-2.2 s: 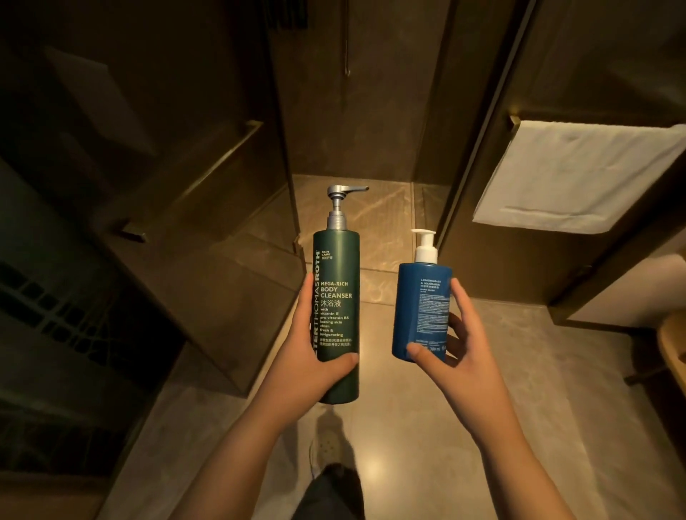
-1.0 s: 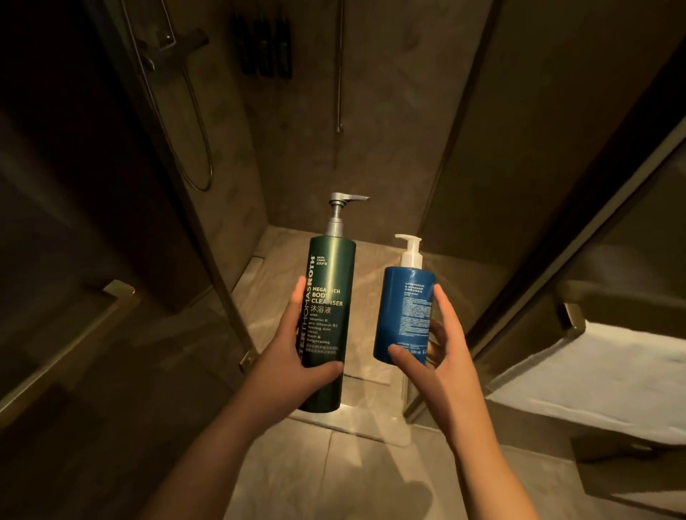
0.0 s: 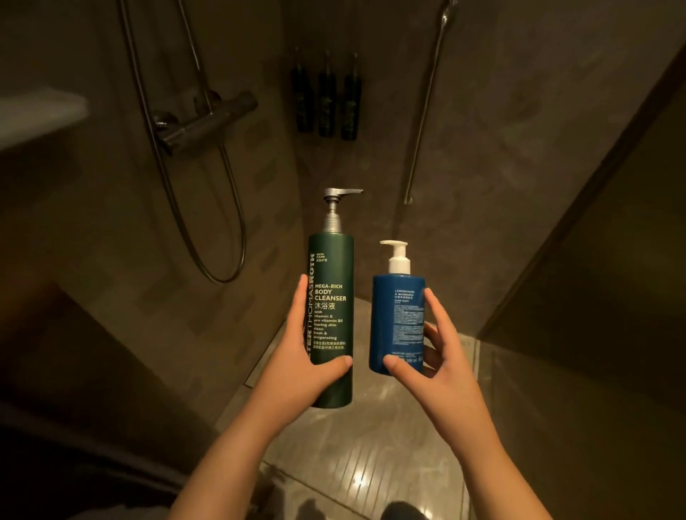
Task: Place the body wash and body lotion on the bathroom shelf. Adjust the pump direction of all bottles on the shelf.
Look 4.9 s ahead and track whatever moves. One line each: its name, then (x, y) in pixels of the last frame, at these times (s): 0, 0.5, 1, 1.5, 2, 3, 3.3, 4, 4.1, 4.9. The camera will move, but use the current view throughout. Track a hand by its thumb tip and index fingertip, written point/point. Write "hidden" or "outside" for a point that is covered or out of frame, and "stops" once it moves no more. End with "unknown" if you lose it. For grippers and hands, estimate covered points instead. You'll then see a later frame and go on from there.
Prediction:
green body cleanser pump bottle: (331, 309) (318, 194) (251, 159) (111, 82) outside outside outside outside outside outside
blue lotion pump bottle: (398, 318) (362, 188) (278, 149) (158, 73) (56, 2) (30, 54) (31, 48) (6, 46) (3, 47) (9, 38)
left hand: (352, 358)/(305, 274) (342, 229)/(292, 178) (284, 185)/(217, 143) (168, 125)/(60, 44) (64, 54)/outside (29, 59)/outside (35, 87)/outside (22, 86)/outside (24, 86)/outside outside
right hand: (384, 359)/(430, 292) (362, 218)/(374, 169) (289, 178)/(282, 125) (176, 112)/(163, 40) (79, 50)/outside (55, 101)/(32, 15) (68, 102)/(48, 19) (52, 91)/(31, 65) (50, 90)/(32, 69) outside

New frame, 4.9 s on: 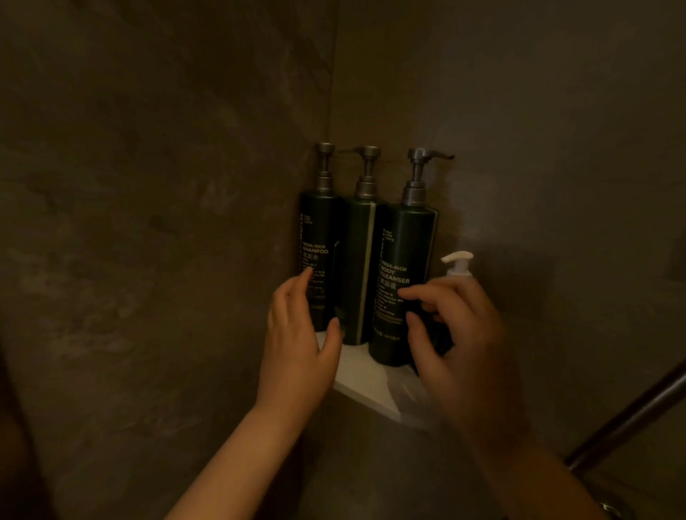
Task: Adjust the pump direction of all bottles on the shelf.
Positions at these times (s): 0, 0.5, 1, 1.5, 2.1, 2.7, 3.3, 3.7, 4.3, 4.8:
green shampoo pump bottle: (318, 253) (323, 252) (322, 253) (311, 250) (307, 261) (306, 260) (304, 259) (311, 261) stops
left hand: (340, 318)/(314, 263) (334, 305)/(301, 252) (337, 303)/(292, 253) (327, 309)/(276, 256) (327, 317)/(261, 270) (328, 318)/(260, 269) (330, 316)/(258, 270) (340, 341)/(288, 280) stops
right hand: (412, 313)/(405, 290) (343, 167)/(332, 140) (316, 144)/(324, 148) (304, 134)/(299, 129) (301, 144)/(290, 140) (299, 148)/(283, 143) (323, 152)/(280, 139) (324, 155)/(291, 140) stops

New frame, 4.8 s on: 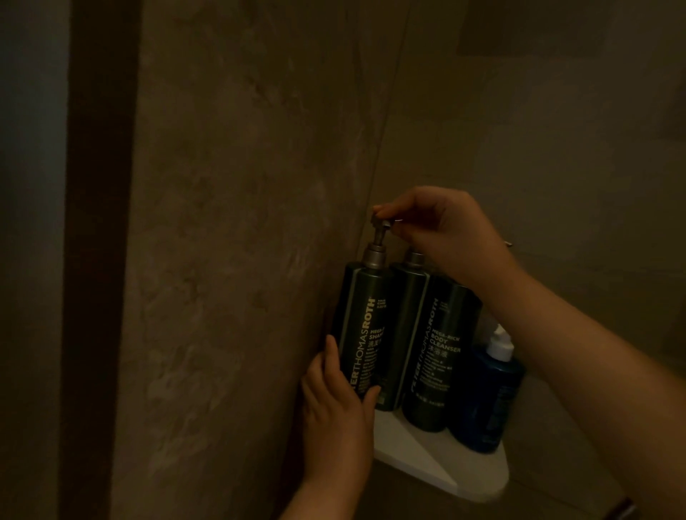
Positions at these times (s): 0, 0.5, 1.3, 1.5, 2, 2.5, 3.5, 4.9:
green shampoo pump bottle: (363, 325) (362, 325) (357, 325) (354, 324) (358, 314) stops
green conditioner pump bottle: (404, 327) (404, 327) (404, 327) (404, 327) (404, 327) (404, 327) (400, 335) (386, 340)
left hand: (379, 402)/(330, 342) (381, 401)/(331, 341) (368, 456)/(355, 378) (386, 435)/(356, 359) (384, 401)/(349, 350) (384, 388)/(348, 339) (402, 407)/(353, 352) (409, 404)/(353, 342)
right hand: (393, 229)/(379, 215) (394, 231)/(377, 210) (412, 219)/(370, 210) (412, 217)/(365, 211) (413, 210)/(368, 207) (398, 214)/(369, 209) (425, 231)/(403, 223) (413, 238)/(393, 221)

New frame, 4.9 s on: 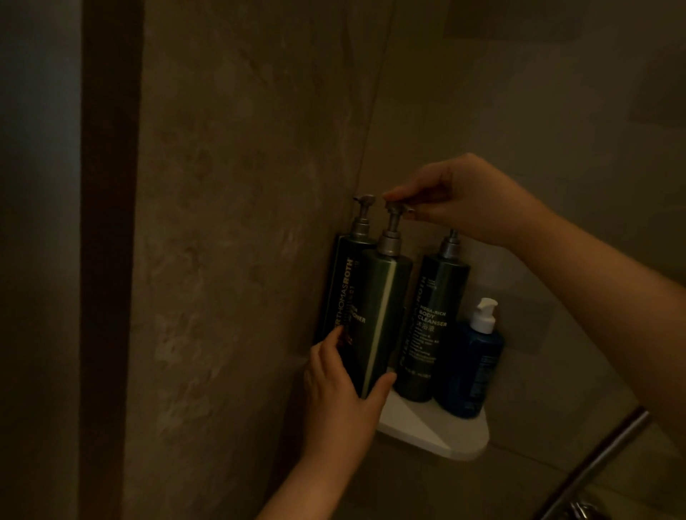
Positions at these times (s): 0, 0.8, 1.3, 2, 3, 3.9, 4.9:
green conditioner pump bottle: (376, 314) (382, 315) (387, 315) (388, 315) (387, 316) (388, 316) (392, 302)
left hand: (398, 374)/(345, 318) (388, 369)/(360, 327) (395, 373)/(354, 333) (395, 369)/(350, 326) (396, 370)/(351, 327) (391, 400)/(364, 340) (389, 361)/(363, 312)
right hand: (401, 216)/(383, 200) (410, 213)/(388, 190) (418, 214)/(395, 196) (419, 214)/(398, 193) (420, 212)/(400, 193) (435, 203)/(407, 199) (445, 197)/(410, 196)

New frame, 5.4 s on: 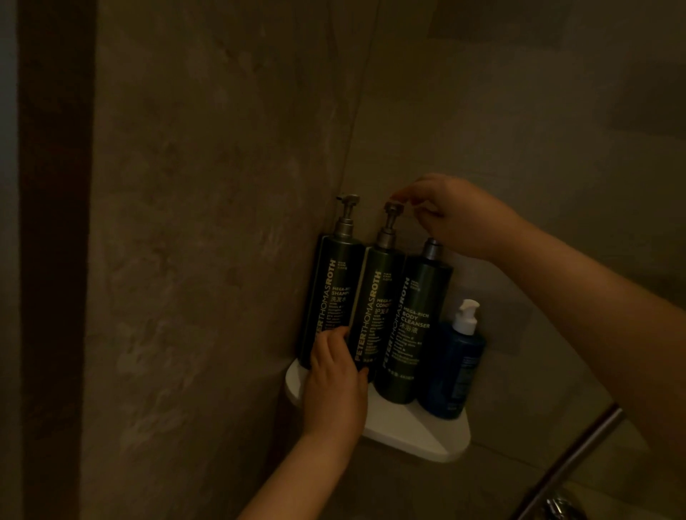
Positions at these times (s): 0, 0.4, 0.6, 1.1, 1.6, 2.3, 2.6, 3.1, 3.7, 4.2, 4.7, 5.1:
green body cleanser pump bottle: (413, 321) (416, 320) (416, 322) (415, 328) (413, 332) stops
left hand: (369, 364)/(348, 323) (382, 373)/(366, 335) (387, 376)/(371, 338) (418, 388)/(383, 333) (424, 401)/(379, 328) (425, 402)/(382, 332) (425, 398)/(374, 330) stops
right hand: (419, 205)/(391, 194) (442, 210)/(424, 208) (441, 216)/(423, 209) (443, 221)/(419, 212) (449, 203)/(426, 188) (438, 214)/(427, 212) (432, 208)/(423, 209) (462, 228)/(435, 205) (445, 223)/(430, 202) stops

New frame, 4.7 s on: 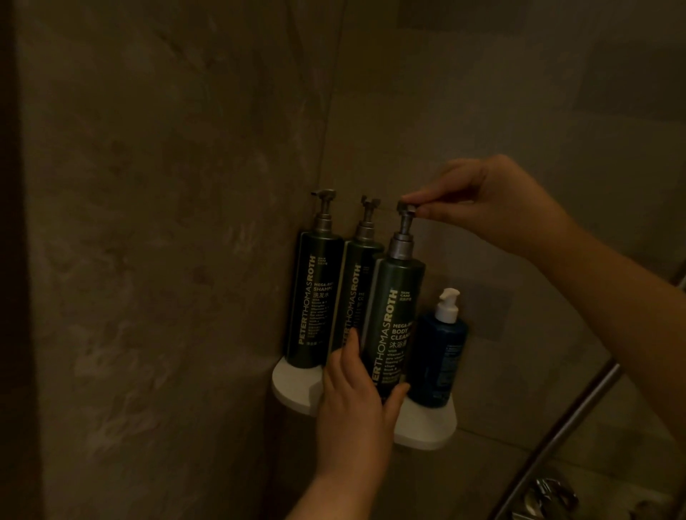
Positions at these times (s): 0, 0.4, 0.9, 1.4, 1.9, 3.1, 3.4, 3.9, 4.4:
green body cleanser pump bottle: (390, 321) (390, 322) (391, 321) (390, 324) (400, 315) (401, 307) stops
blue lotion pump bottle: (438, 355) (438, 355) (438, 355) (438, 355) (438, 355) (437, 352) (440, 357) (430, 365) (418, 368)
left hand: (411, 383)/(352, 324) (412, 384)/(353, 324) (409, 384)/(353, 326) (387, 407)/(363, 349) (383, 396)/(395, 352) (398, 396)/(396, 354) (404, 402)/(396, 357) (413, 402)/(393, 348) (428, 395)/(396, 331)
right hand: (416, 213)/(402, 194) (415, 213)/(401, 189) (417, 241)/(410, 188) (414, 291)/(410, 261) (414, 280)/(419, 261) (459, 294)/(435, 292) (451, 300)/(436, 295) (452, 306)/(438, 302) (457, 301)/(433, 293)

